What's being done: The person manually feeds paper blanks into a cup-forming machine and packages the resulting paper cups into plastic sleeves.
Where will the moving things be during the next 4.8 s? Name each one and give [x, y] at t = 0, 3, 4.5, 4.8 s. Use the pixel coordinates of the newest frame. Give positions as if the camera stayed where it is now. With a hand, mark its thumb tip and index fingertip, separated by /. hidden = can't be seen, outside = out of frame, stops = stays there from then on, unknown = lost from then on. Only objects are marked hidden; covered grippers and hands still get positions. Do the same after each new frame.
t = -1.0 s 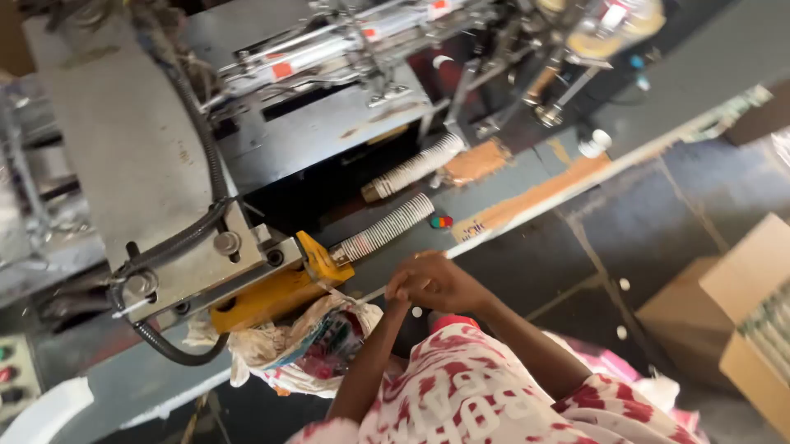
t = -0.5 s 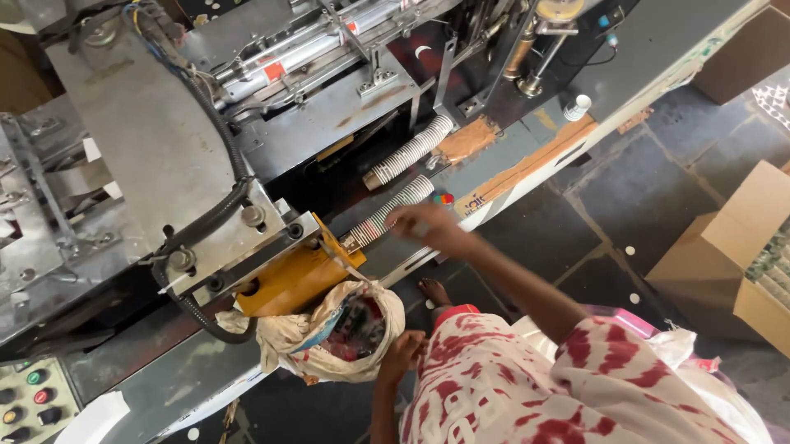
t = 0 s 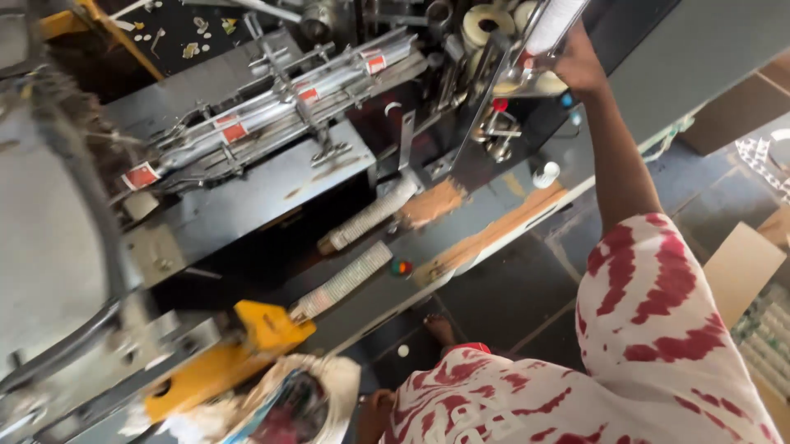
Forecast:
stack of purple and white paper cups: [555, 25] outside [471, 194] [484, 186]
left hand: [394, 395]/[390, 387] [495, 218]/[478, 191] [476, 221]/[431, 205] [460, 279]/[456, 276]
right hand: [547, 48]/[564, 5] [600, 26]/outside [487, 214]/[488, 170] [507, 255]/[498, 257]

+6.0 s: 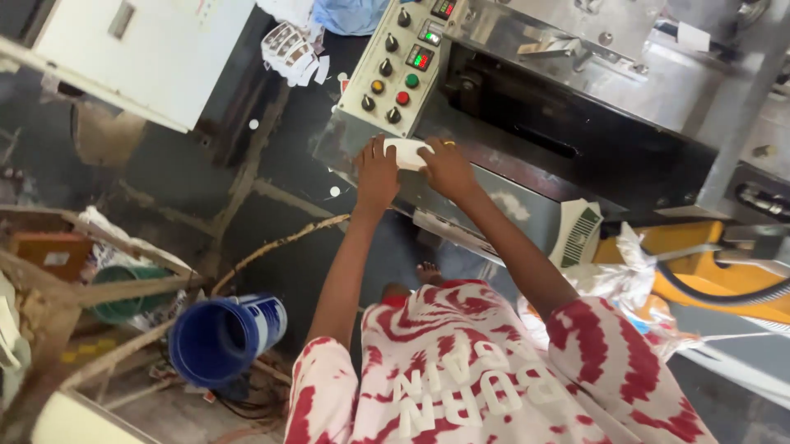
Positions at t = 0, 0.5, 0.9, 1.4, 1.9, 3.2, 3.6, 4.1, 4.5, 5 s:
stack of white curved paper blanks: [406, 152] [407, 124] [424, 101] [424, 101] [424, 101] [424, 101] [424, 101] [424, 101] [424, 101] [419, 130]
small bunch of white curved paper blanks: hidden hidden [454, 191] [480, 167] [473, 152] [491, 166] stops
left hand: [395, 164]/[391, 146] [416, 186]/[419, 160] [440, 209]/[448, 188] [460, 194]/[466, 171] [450, 163]/[460, 136] [435, 210]/[445, 186] [437, 208]/[442, 201] [488, 163]/[488, 156] [425, 149]/[430, 130] [411, 166]/[412, 149]
right hand: [421, 167]/[419, 152] [445, 191]/[440, 165] [463, 221]/[473, 195] [496, 185]/[504, 184] [478, 169]/[496, 154] [453, 216]/[461, 191] [453, 218]/[457, 206] [501, 178]/[509, 179] [453, 164]/[455, 146] [431, 170]/[425, 155]

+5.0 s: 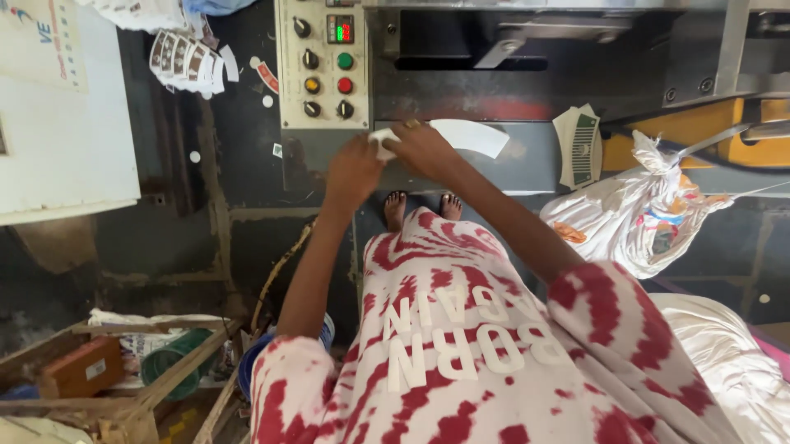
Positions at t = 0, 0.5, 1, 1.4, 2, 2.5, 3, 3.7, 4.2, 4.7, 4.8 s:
stack of white curved paper blanks: [383, 142] [371, 153] [371, 153] [371, 153] [378, 160] [387, 162] [379, 161] [379, 161] [379, 161] [377, 146] [376, 145]
left hand: [381, 163]/[373, 145] [426, 189]/[423, 168] [427, 190]/[431, 176] [448, 134]/[443, 122] [360, 172]/[354, 151] [386, 196]/[376, 165] [423, 212]/[422, 185] [459, 150]/[450, 130] [402, 144]/[400, 124] [365, 162]/[360, 137] [363, 165]/[356, 142]
right hand: [403, 158]/[390, 145] [434, 189]/[434, 164] [443, 183]/[451, 166] [478, 135]/[490, 126] [385, 170]/[376, 147] [411, 188]/[400, 168] [444, 210]/[449, 182] [493, 142]/[500, 132] [437, 154]/[435, 133] [378, 156]/[368, 146] [381, 157]/[370, 145]

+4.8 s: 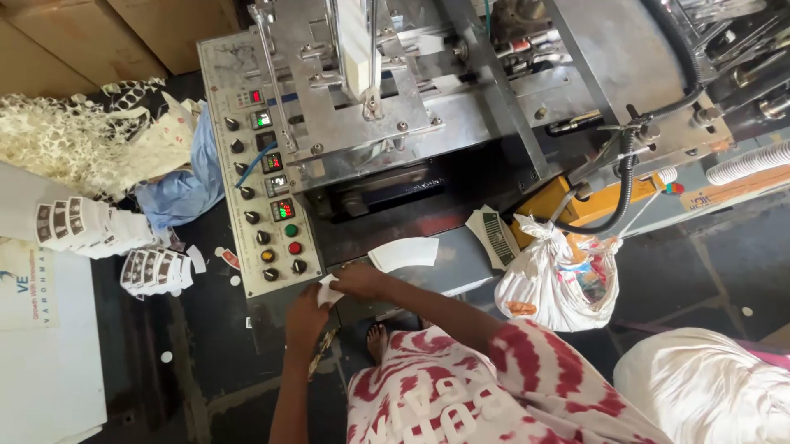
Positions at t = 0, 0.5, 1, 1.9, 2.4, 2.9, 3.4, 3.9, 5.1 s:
stack of white curved paper blanks: [328, 290] [330, 293] [330, 293] [330, 293] [330, 293] [330, 290] [324, 292] [324, 292] [366, 312]
left hand: [330, 306]/[319, 288] [392, 323]/[384, 299] [395, 324]/[388, 298] [391, 302]/[390, 284] [392, 237]/[375, 224] [332, 296]/[322, 283] [375, 320]/[368, 295] [369, 301]/[368, 289] [362, 327]/[354, 311]
right hand: [344, 295]/[332, 287] [417, 316]/[409, 300] [417, 313]/[408, 290] [408, 275]/[414, 268] [418, 234]/[443, 216] [351, 282]/[339, 281] [397, 311]/[385, 286] [385, 290]/[391, 272] [387, 321]/[376, 307]

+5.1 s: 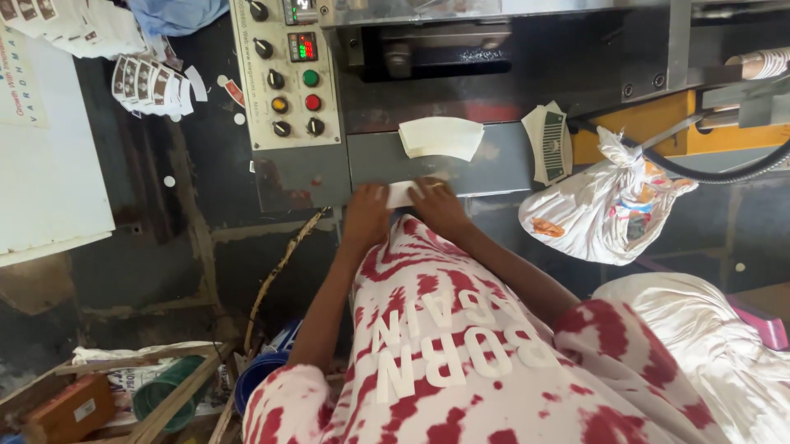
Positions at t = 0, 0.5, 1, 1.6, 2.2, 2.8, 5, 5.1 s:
stack of white curved paper blanks: [400, 194] [424, 182] [444, 130] [471, 184] [453, 158] [451, 166] hidden outside
left hand: [389, 209]/[383, 189] [408, 196]/[410, 183] [437, 120]/[428, 110] [464, 184]/[449, 153] [425, 169]/[420, 138] [420, 178]/[419, 148] unknown
right hand: [419, 207]/[410, 190] [444, 197]/[439, 178] [458, 132]/[457, 120] [496, 196]/[491, 190] [464, 173]/[489, 132] [476, 174]/[479, 144] [476, 164]/[472, 160] [474, 165]/[470, 162]

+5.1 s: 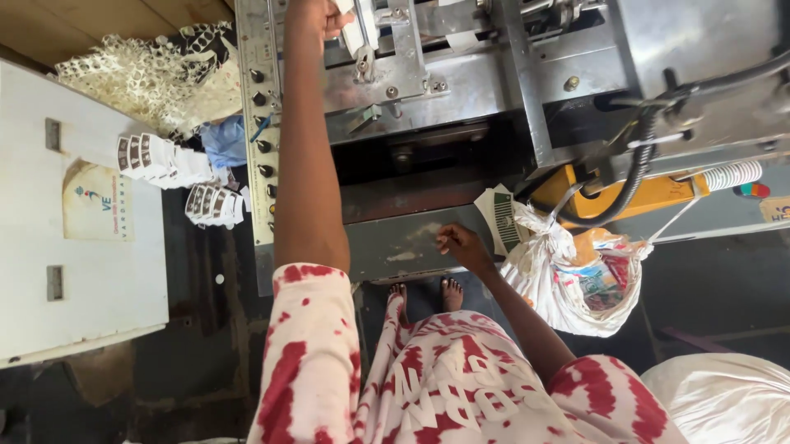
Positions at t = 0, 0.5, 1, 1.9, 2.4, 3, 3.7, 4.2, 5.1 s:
stack of white curved paper blanks: [358, 25] [348, 8] [348, 8] hidden hidden hidden hidden hidden hidden
clear plastic sleeve with green print: hidden hidden hidden hidden [525, 243] [527, 221] [789, 200] [754, 267] [744, 296]
left hand: outside/[337, 6] outside/[318, 8] [323, 12]/[324, 19] [528, 287]/[530, 284] [525, 248]/[516, 223] [519, 238]/[504, 235] [723, 229]/[710, 209] [745, 246]/[724, 250] [747, 272]/[749, 267]
right hand: [442, 236]/[439, 234] [433, 238]/[431, 236] [444, 268]/[439, 263] [525, 224]/[524, 209] [522, 241]/[513, 224] [570, 210]/[570, 201] outside [777, 264]/outside [767, 312]/[767, 298]

